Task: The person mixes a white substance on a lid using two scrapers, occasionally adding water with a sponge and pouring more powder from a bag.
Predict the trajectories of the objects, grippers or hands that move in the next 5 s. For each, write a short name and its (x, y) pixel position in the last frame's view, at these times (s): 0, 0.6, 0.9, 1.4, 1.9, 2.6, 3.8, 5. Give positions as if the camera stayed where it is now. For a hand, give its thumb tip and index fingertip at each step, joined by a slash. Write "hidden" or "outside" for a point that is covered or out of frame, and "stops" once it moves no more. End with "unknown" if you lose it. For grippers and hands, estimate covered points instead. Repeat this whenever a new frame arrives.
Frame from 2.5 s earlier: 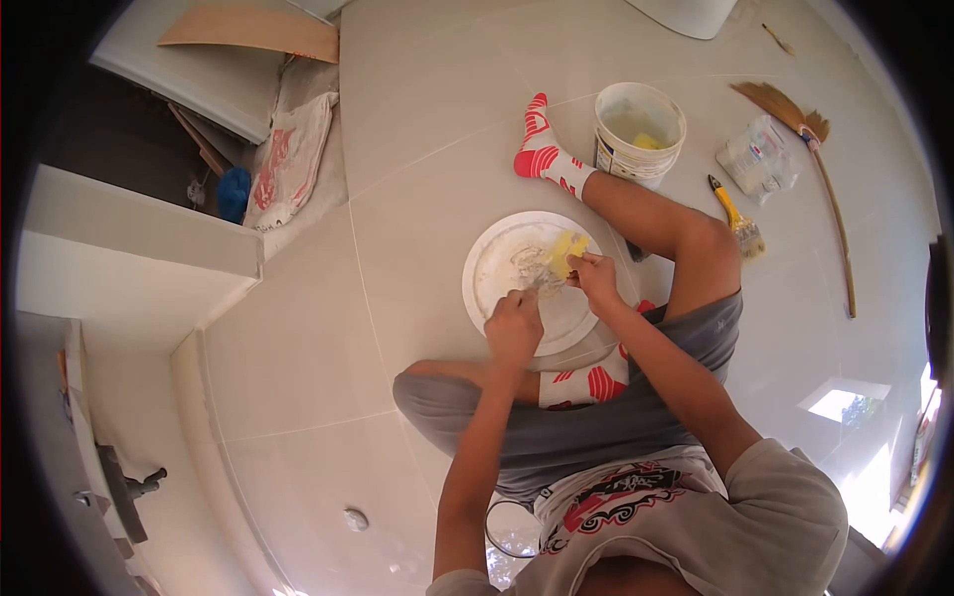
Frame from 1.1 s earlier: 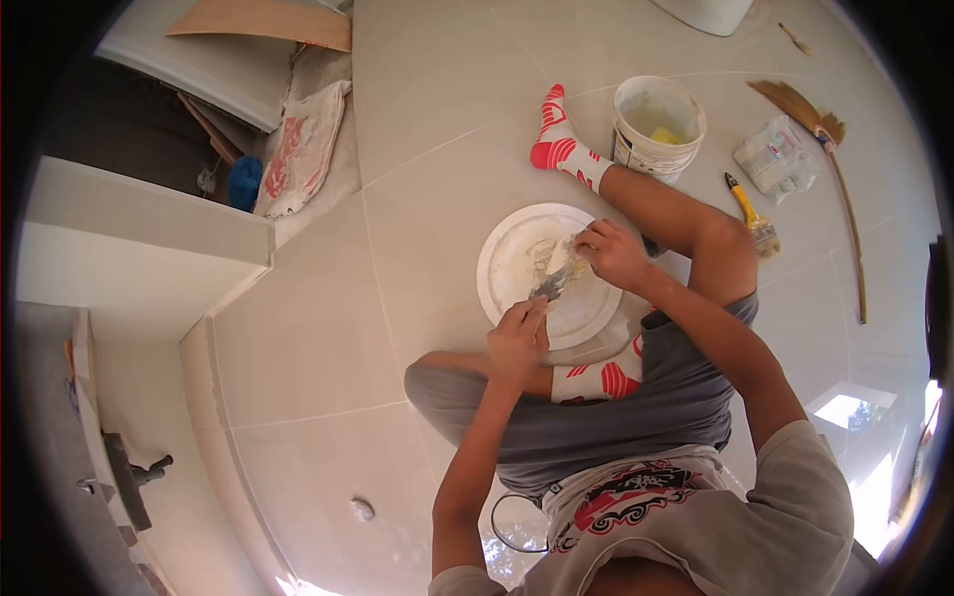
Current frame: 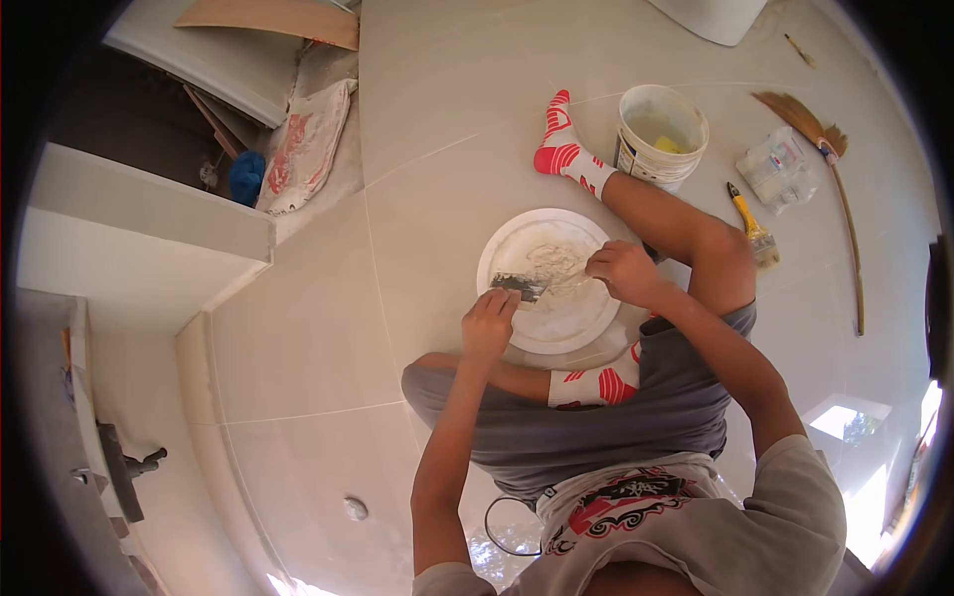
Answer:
metal scraper: (516, 286) (494, 286) (504, 304) (503, 303) (510, 297) (525, 269) (510, 252) (510, 249)
yellow plastic scraper: (571, 277) (605, 252) (623, 241) stops
yellow sponge: (666, 145) (666, 145) (666, 145) (666, 145) hidden hidden (669, 130) (577, 225)
left hand: (507, 310)/(519, 293) (484, 301)/(481, 305) (488, 303)/(482, 301) (488, 296)/(463, 294) (495, 295)/(488, 297) (497, 275)/(491, 263) (500, 250)/(495, 251) (502, 252)/(499, 251)
right hand: (600, 281)/(593, 277) (610, 256)/(614, 248) (620, 206)/(626, 198) (732, 180)/(734, 169) (719, 132)/(720, 124) (642, 162)/(639, 149) (654, 137)/(653, 130) (562, 230)/(563, 232)

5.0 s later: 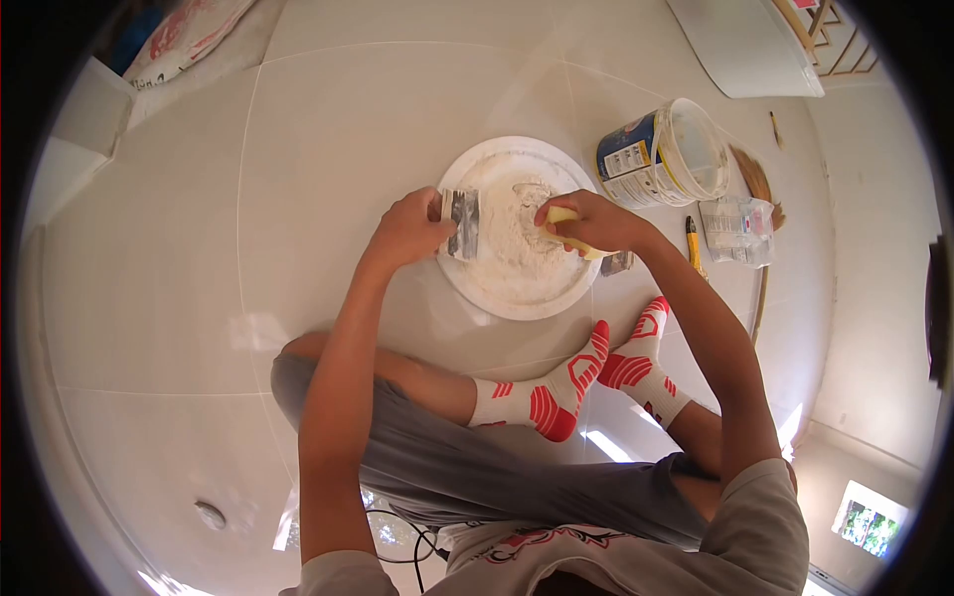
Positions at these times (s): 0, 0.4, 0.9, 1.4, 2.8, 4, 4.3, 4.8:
metal scraper: (459, 223) (462, 225) (459, 225) (463, 224) (457, 220) (491, 214) (533, 231) (537, 247)
yellow plastic scraper: (590, 249) (590, 249) (590, 249) (590, 249) (573, 218) (519, 230) (570, 239) (576, 270)
yellow sponge: (562, 221) (567, 197) (562, 194) (689, 127) hidden hidden hidden hidden
left hand: (449, 227)/(440, 220) (451, 226)/(442, 220) (449, 228)/(440, 220) (447, 225)/(441, 213) (444, 217)/(425, 212) (483, 206)/(475, 218) (510, 244)/(512, 235) (517, 268)/(534, 256)
right hand: (551, 227)/(545, 227) (563, 208)/(552, 209) (562, 209)/(545, 207) (688, 130)/(687, 108) (574, 228)/(576, 218) (539, 224)/(530, 208) (579, 240)/(572, 234) (583, 271)/(576, 268)

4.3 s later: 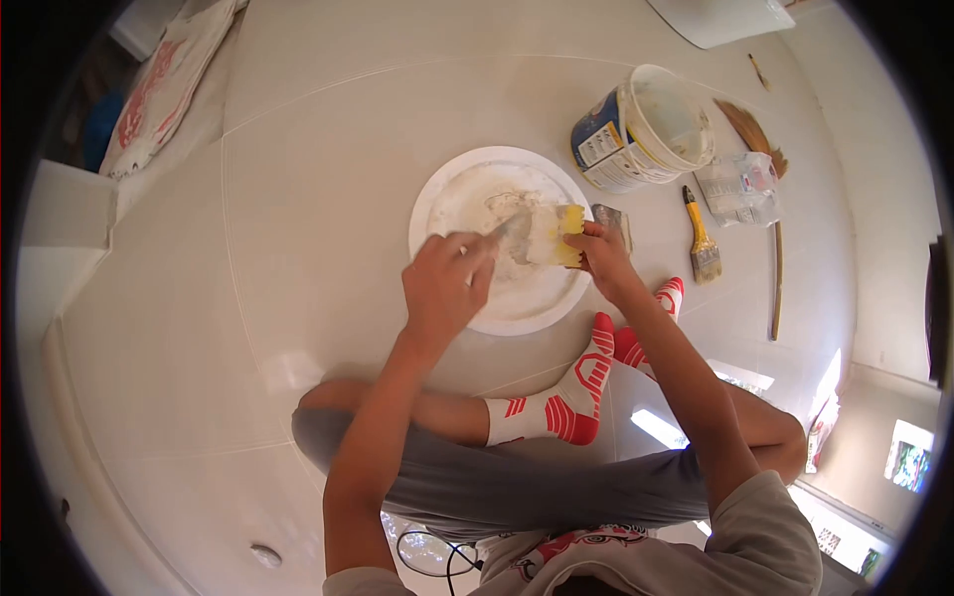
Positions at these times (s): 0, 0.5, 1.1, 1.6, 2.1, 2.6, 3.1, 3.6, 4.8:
metal scraper: (507, 234) (517, 250) (438, 237) (437, 244) (435, 244) (430, 245) stops
yellow plastic scraper: (555, 235) (565, 266) (578, 274) (545, 233) (510, 237) (539, 274) (568, 225) (496, 227) (436, 196)
left hand: (486, 253)/(487, 243) (501, 276)/(515, 260) (429, 238)/(415, 246) (428, 241)/(407, 238) (427, 241)/(409, 240) (424, 241)/(404, 240) (420, 242)/(403, 238) stops
right hand: (564, 235)/(557, 231) (573, 265)/(566, 264) (583, 278)/(580, 275) (555, 245)/(553, 240) (546, 245)/(529, 238) (546, 274)/(548, 269) (581, 223)/(581, 221) (542, 221)/(531, 208) (466, 183)/(452, 179)

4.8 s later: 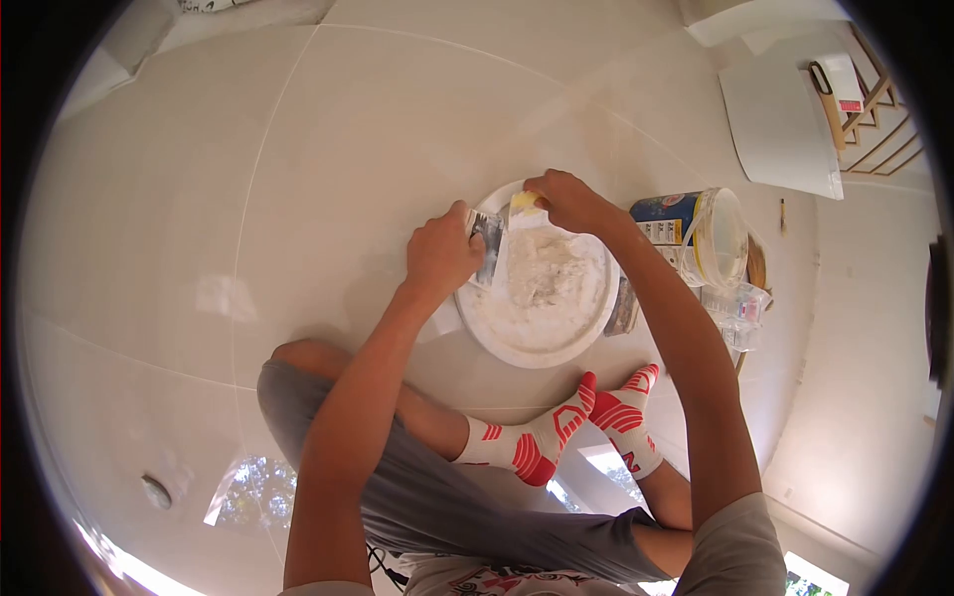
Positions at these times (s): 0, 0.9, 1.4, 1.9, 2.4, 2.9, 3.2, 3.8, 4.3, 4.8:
yellow plastic scraper: (525, 209) (562, 286) (592, 297) (574, 271) (597, 338) (561, 292) (560, 279) (577, 297) (562, 283) (561, 268)
right hand: (542, 207)/(530, 197) (596, 301)/(578, 288) (593, 296)/(591, 292) (599, 292)/(587, 280) (595, 336)/(595, 332) (581, 307)/(571, 293) (584, 298)/(576, 292) (587, 304)/(585, 299) (597, 304)/(586, 291) (593, 289)/(586, 281)

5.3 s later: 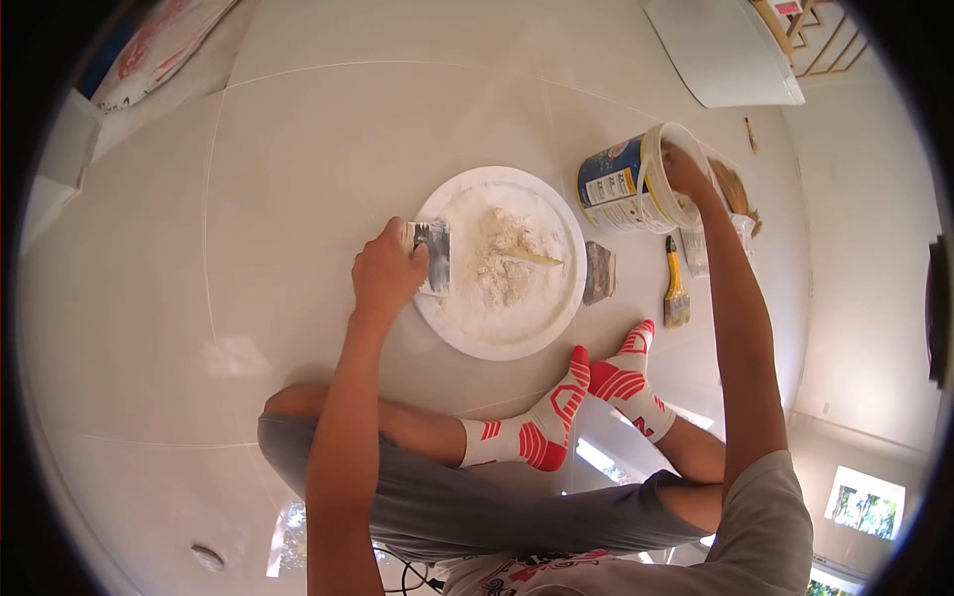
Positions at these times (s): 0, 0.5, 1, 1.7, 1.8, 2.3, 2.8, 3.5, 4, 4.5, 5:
metal scraper: (429, 255) (430, 253) (431, 258) (430, 259) (430, 259) (430, 258) (428, 255) (414, 249) (419, 46) (532, 99) (487, 213)
yellow plastic scraper: (532, 258) (532, 258) (532, 258) (532, 258) (532, 258) (532, 258) (532, 258) (509, 241) (567, 181) (560, 250) (553, 292)
yellow sponge: hidden hidden hidden (570, 255) (556, 272) (580, 255) (680, 186) (657, 186) stops
left hand: (421, 249)/(401, 241) (424, 247)/(402, 238) (422, 247)/(401, 241) (421, 250)/(403, 243) (421, 249)/(404, 241) (421, 250)/(405, 240) (423, 245)/(405, 246) (389, 239)/(389, 247) (449, 11)/outside (550, 78)/(523, 75) (480, 187)/(460, 200)
right hand: (648, 158)/(654, 149) (645, 184)/(633, 160) (674, 169)/(659, 155) (547, 268)/(530, 266) (534, 283)/(517, 280) (556, 267)/(536, 265) (666, 205)/(667, 168) (542, 273)/(544, 270) (607, 253)/(593, 230) (606, 263)/(591, 250) (582, 298)/(574, 297)

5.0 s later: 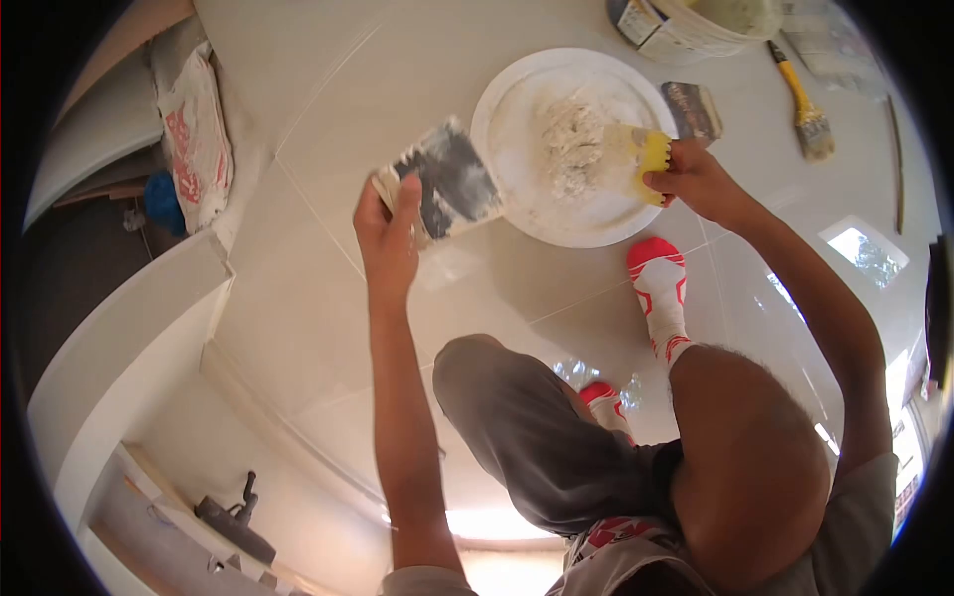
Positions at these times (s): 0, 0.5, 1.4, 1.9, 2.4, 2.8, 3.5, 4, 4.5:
metal scraper: (441, 182) (451, 209) (455, 191) (461, 195) (508, 183) (487, 188) (509, 148) (467, 193) (475, 199)
yellow plastic scraper: (637, 161) (666, 183) (598, 162) (606, 167) (623, 137) (597, 162) (565, 111) (562, 67) (589, 155)
left hand: (411, 175)/(410, 190) (425, 209)/(431, 215) (439, 191)/(439, 199) (450, 196)/(447, 206) (502, 181)/(494, 192) (478, 185)/(472, 190) (493, 134)/(491, 156) (452, 187)/(456, 202) (460, 199)/(464, 207)
right hand: (645, 178)/(640, 176) (663, 207)/(661, 201) (594, 181)/(582, 162) (619, 189)/(614, 179) (594, 149)/(600, 147) (589, 171)/(588, 162) (559, 102)/(544, 99) (557, 76)/(546, 63) (582, 155)/(571, 142)

